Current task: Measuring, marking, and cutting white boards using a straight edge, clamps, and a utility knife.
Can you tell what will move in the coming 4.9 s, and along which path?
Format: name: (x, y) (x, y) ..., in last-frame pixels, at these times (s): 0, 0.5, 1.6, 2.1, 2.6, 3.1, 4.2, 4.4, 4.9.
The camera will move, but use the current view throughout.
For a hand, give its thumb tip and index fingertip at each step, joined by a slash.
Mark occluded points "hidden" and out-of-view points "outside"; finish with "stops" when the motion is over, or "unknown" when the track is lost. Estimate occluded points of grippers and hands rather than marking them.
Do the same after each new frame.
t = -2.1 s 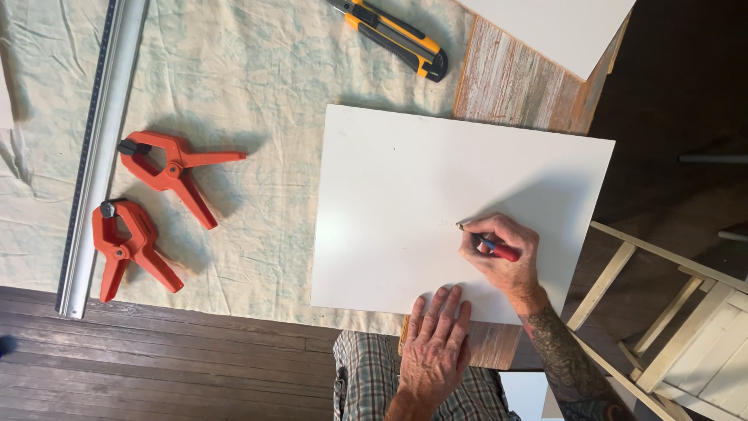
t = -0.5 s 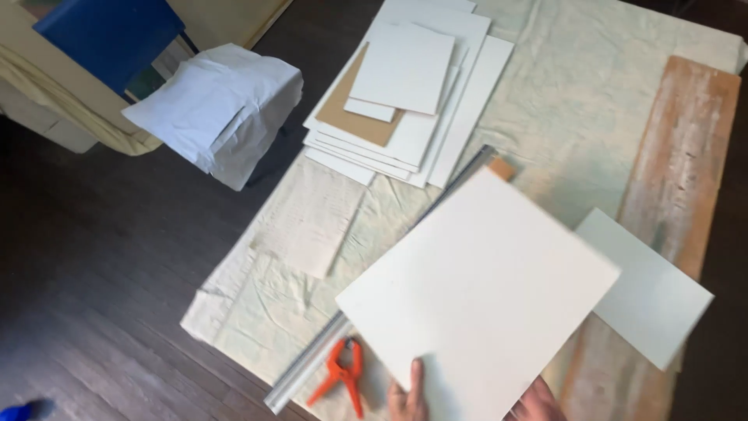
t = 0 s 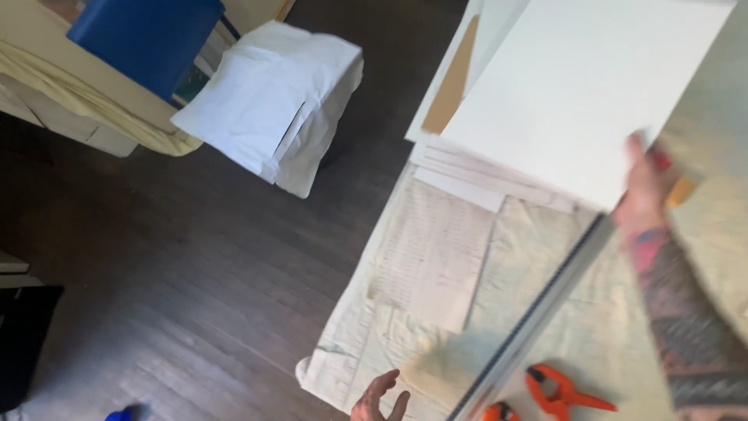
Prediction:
large white board: (590, 88) (528, 139) stops
red and blue pen: (659, 160) (512, 288) (402, 271) (403, 272) (447, 307) (486, 320) (474, 337) stops
left hand: (407, 392)/(400, 371) (395, 323)/(391, 301) (402, 313)/(391, 292) (402, 313)/(391, 292) (403, 317)/(386, 296) (409, 296)/(400, 276) (420, 255)/(416, 227) (421, 256)/(414, 225) (420, 258)/(408, 233)
right hand: (630, 136)/(634, 136) (487, 260)/(477, 257) (380, 272)/(382, 266) (381, 273)/(383, 267) (430, 318)/(431, 323) (474, 329)/(479, 342) (462, 347)/(474, 365) stops

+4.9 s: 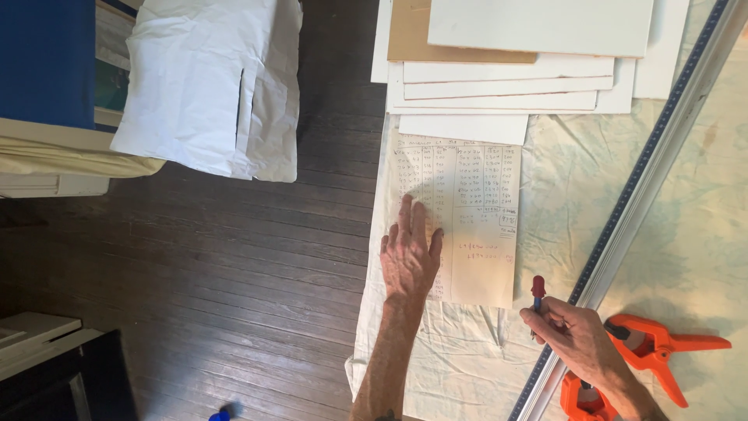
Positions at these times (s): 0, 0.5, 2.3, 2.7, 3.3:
small white board: hidden hidden outside outside (744, 412)
red and blue pen: (536, 304) (540, 288) (541, 261) stops
long metal straight edge: (637, 201) (637, 201) (637, 201) (639, 207) (610, 223)
left hand: (440, 228)/(417, 202) (444, 244)/(435, 216) outside (555, 401)/(540, 377) (545, 402)/(515, 381)
right hand: (525, 320)/(541, 336) (525, 297)/(534, 313) outside outside outside

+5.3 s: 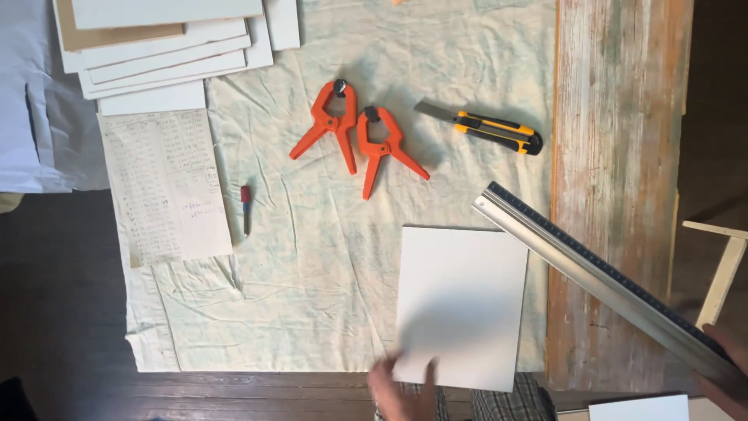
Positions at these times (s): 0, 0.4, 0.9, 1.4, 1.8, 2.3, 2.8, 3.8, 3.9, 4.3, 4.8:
small white board: (460, 306) (431, 325) (369, 318) (356, 317) stops
red and blue pen: (245, 209) (245, 209) (245, 209) (245, 209) (245, 209) (245, 209) (245, 209) (245, 209) (241, 209) (404, 229) (404, 240)
long metal straight edge: (631, 298) (569, 309) (513, 276) (518, 251) (493, 250) (486, 255) (483, 259) (483, 250) (483, 250) (490, 250) (490, 249)
left hand: (435, 359)/(401, 351) (372, 398)/(375, 394) (330, 401)/(337, 399) (309, 392)/(300, 420) (333, 281)/(313, 267) (337, 279)/(318, 267) (332, 280)/(312, 269) (346, 287)/(329, 271) (345, 285)/(329, 271) (345, 273)/(321, 257) (344, 272)/(323, 256)
right hand: (702, 378)/(705, 325) (578, 337)/(562, 292) (509, 304)/(488, 266) (513, 274)/(492, 236) (509, 264)/(495, 228) (500, 269)/(487, 236) (497, 274)/(478, 239) (233, 223)/(270, 229) (225, 215)/(255, 217) (386, 239)/(385, 237) (387, 244)/(385, 236)

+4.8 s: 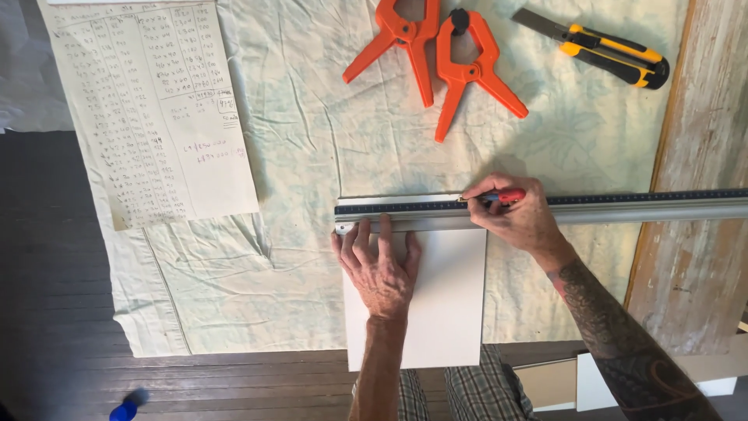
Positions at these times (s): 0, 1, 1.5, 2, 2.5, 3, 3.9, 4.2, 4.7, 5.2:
small white board: (415, 282) (415, 282) (415, 282) (415, 282) (425, 250) (415, 221) stops
red and blue pen: (492, 196) (492, 197) (538, 198) (574, 241) (570, 250) (566, 287) (573, 317) (569, 320) stops
long metal straight edge: (590, 209) (590, 208) (596, 210) (588, 218) (574, 232) (585, 265) (557, 308) (557, 315) (556, 317) (563, 320)
left hand: (408, 234)/(386, 214) (410, 233)/(387, 213) (407, 236)/(386, 215) (386, 378)/(377, 381) (403, 340)/(400, 343) (416, 329)/(395, 313) (420, 321)/(416, 306) (416, 327)/(411, 312) (416, 328)/(410, 312) (420, 326)/(413, 306)
right hand: (467, 202)/(467, 191) (471, 205)/(466, 196) (513, 185)/(498, 185) (545, 244)/(544, 224) (548, 251)/(541, 237) (548, 287)/(540, 277) (556, 319)/(547, 301) (549, 321)/(542, 306) (549, 323)/(541, 305) (542, 321)/(541, 308)

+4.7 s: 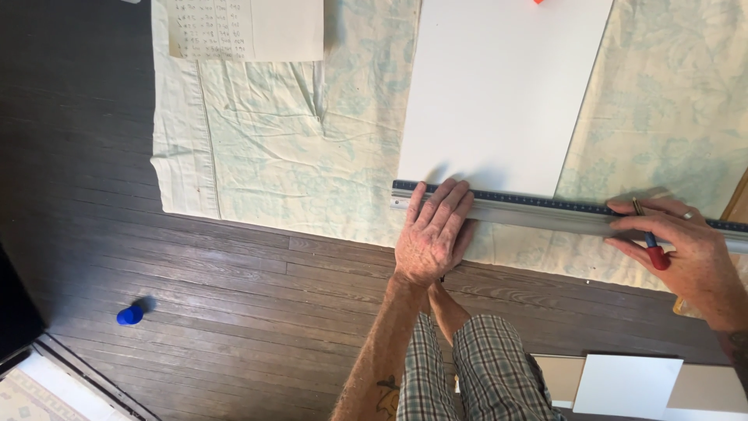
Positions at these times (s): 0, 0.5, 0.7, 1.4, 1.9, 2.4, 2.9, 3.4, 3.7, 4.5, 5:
red and blue pen: (649, 239) (651, 238) (651, 235) (649, 235) (647, 241) (646, 241) (570, 200) (566, 194) (565, 194) (656, 236) (652, 236)
long metal straight edge: (643, 225) (652, 226) (670, 226) (678, 227) (661, 227) (667, 227) (682, 222) (682, 219) (680, 220) (685, 224) (694, 229)
right hand: (617, 250)/(615, 226) (613, 242)/(617, 223) (611, 240)/(617, 223) (612, 243)/(616, 225) (612, 245)/(614, 228) (611, 247)/(613, 229) (538, 203)/(537, 186) (533, 197)/(537, 186) (531, 197)/(535, 185) (613, 247)/(629, 224) (618, 239)/(626, 224)

